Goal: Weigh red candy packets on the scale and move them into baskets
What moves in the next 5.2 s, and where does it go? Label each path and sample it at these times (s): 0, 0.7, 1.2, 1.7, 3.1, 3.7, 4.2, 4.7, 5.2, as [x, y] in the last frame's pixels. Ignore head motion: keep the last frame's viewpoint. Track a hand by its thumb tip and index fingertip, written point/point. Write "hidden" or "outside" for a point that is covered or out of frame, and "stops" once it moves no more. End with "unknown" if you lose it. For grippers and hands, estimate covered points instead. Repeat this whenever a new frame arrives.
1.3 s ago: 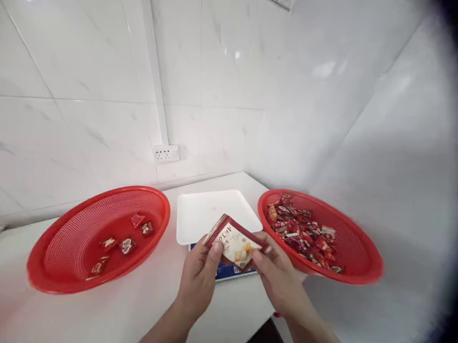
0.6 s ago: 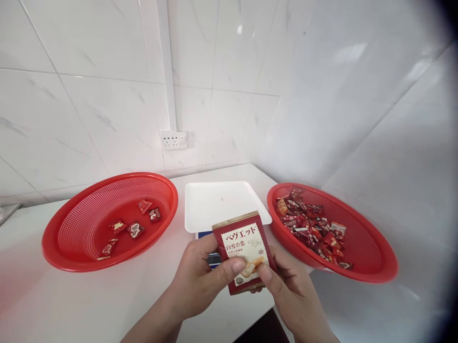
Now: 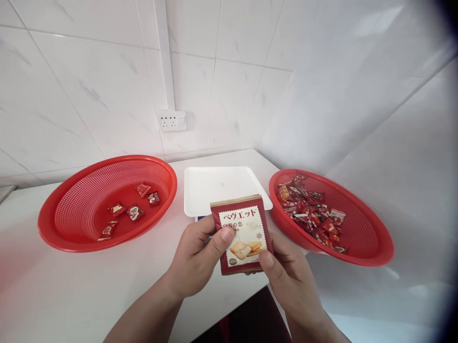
dark red and cream biscuit packet: [242, 235] [240, 239] [240, 231] [252, 224] [254, 186] [236, 202] [229, 205] hidden hidden
left hand: [230, 229]/[246, 222] [228, 224]/[245, 223] [230, 224]/[243, 221] [233, 231]/[225, 204] [227, 227]/[198, 187] [228, 220]/[202, 181] [219, 220]/[194, 184] [222, 221]/[214, 191] [218, 251]/[211, 217]
right hand: [258, 252]/[238, 239] [274, 269]/[252, 275] [263, 251]/[248, 254] [262, 248]/[262, 230] [257, 199]/[257, 199] [297, 205]/[291, 199] [231, 217]/[225, 212] [265, 217]/[263, 226] [257, 266]/[256, 267]

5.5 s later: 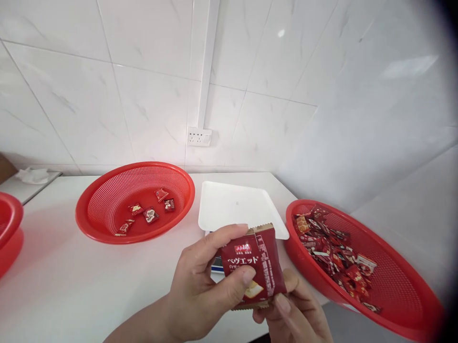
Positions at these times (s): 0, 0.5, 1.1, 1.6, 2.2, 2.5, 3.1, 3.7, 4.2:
dark red and cream biscuit packet: [250, 267] [251, 268] [249, 268] [245, 273] [245, 272] [246, 266] [246, 266] [247, 238] [225, 216]
left hand: [245, 273]/[245, 232] [247, 275]/[246, 232] [244, 270]/[247, 240] [236, 263]/[244, 252] [246, 267]/[241, 247] [244, 253]/[237, 233] [238, 249]/[243, 234] [232, 240]/[222, 204] [234, 228]/[218, 200]
right hand: [278, 295]/[276, 296] [276, 296]/[269, 299] [271, 294]/[268, 301] [265, 296]/[263, 298] [267, 299]/[262, 302] [267, 290]/[262, 295] [265, 288]/[261, 294] [267, 250]/[266, 260] [276, 238]/[273, 223]

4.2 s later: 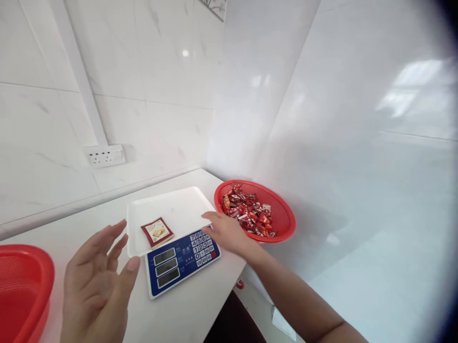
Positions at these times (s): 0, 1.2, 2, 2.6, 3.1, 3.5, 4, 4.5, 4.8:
bright red packet with white ends: hidden [220, 227] [191, 227] [226, 329] [221, 266] [194, 254] [180, 244] [179, 239] [190, 242]
maroon candy packet with white lettering: hidden [205, 253] [196, 255] [190, 256] [214, 293] [193, 293] [182, 290] [180, 277] [185, 276]
tiny red candy: hidden hidden [187, 340] hidden hidden hidden outside [184, 204] [184, 204]
left hand: [136, 247]/[111, 228] [214, 272]/[204, 238] [176, 239]/[180, 227] [183, 243]/[188, 241] [220, 266]/[218, 276] [188, 253]/[193, 267] [172, 249]/[179, 265] [171, 240]/[175, 257] [179, 239]/[185, 257]
right hand: [204, 228]/[201, 216] [213, 235]/[218, 223] [180, 232]/[190, 226] [229, 341]/[224, 325] [229, 303]/[229, 279] unknown

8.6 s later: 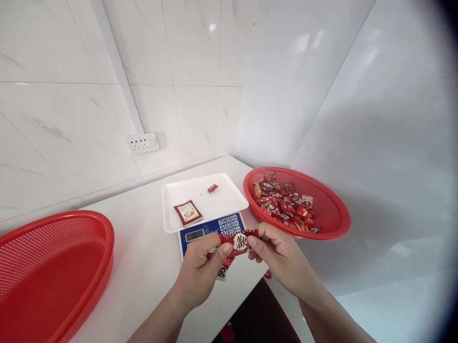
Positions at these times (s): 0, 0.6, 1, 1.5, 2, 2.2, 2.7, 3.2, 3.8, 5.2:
bright red packet with white ends: [221, 266] [208, 235] [225, 233] [252, 241] [226, 204] [213, 198] stops
maroon candy packet with white lettering: [240, 242] [226, 199] stops
left hand: [230, 241]/[224, 264] [212, 225]/[202, 214] [233, 235]/[227, 225] [251, 241]/[240, 226] [202, 216]/[183, 197] [186, 212]/[177, 196] [196, 217]/[201, 207] [257, 289]/[264, 289] [249, 281]/[254, 280] [249, 279]/[249, 284]
right hand: [248, 236]/[253, 248] [234, 207]/[234, 199] [232, 240]/[232, 240] [260, 242]/[267, 249] [234, 205]/[233, 211] [224, 207]/[221, 200] [250, 259]/[247, 258] [254, 265]/[248, 260] [253, 267]/[248, 262] [250, 258]/[246, 254]

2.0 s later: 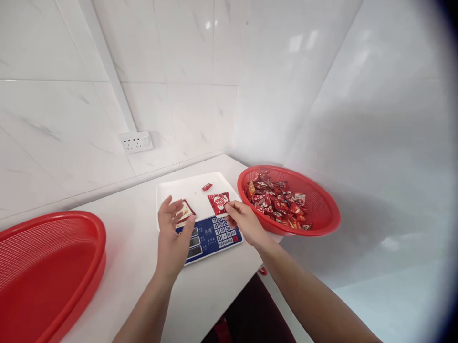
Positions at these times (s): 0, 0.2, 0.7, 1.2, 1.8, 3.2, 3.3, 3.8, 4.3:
bright red packet with white ends: [219, 203] [206, 197] [206, 197] [206, 197] [206, 197] [206, 197] [206, 197] [206, 197] [195, 194]
left hand: [193, 215]/[174, 196] [178, 212]/[169, 195] [189, 217]/[194, 206] [248, 286]/[255, 286] [241, 278]/[245, 277] [241, 276]/[241, 281] [241, 276]/[242, 282] [242, 275]/[246, 277] [242, 277]/[246, 277]
right hand: [226, 204]/[225, 210] [216, 206]/[214, 199] [242, 256]/[239, 256] [246, 262]/[240, 258] [246, 264]/[240, 260] [242, 256]/[239, 252] [241, 256]/[238, 252] [221, 204]/[218, 194] [187, 203]/[187, 192]

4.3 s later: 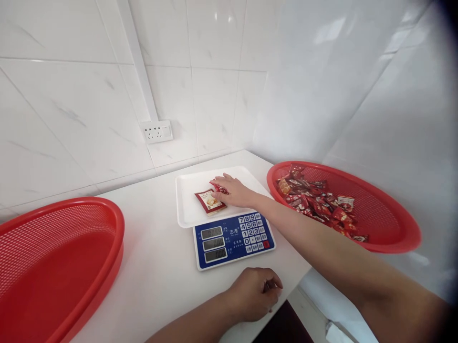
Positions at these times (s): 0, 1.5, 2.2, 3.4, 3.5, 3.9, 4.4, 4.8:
small orange-red candy: hidden hidden hidden hidden [343, 194] [234, 204] stops
right hand: [211, 196]/[209, 185] [314, 219]/[299, 208] [330, 219]/[315, 203] [338, 188]/[343, 177] [327, 180]/[327, 175] [239, 178]/[237, 179] [279, 249]/[278, 257] [274, 257]/[276, 269]

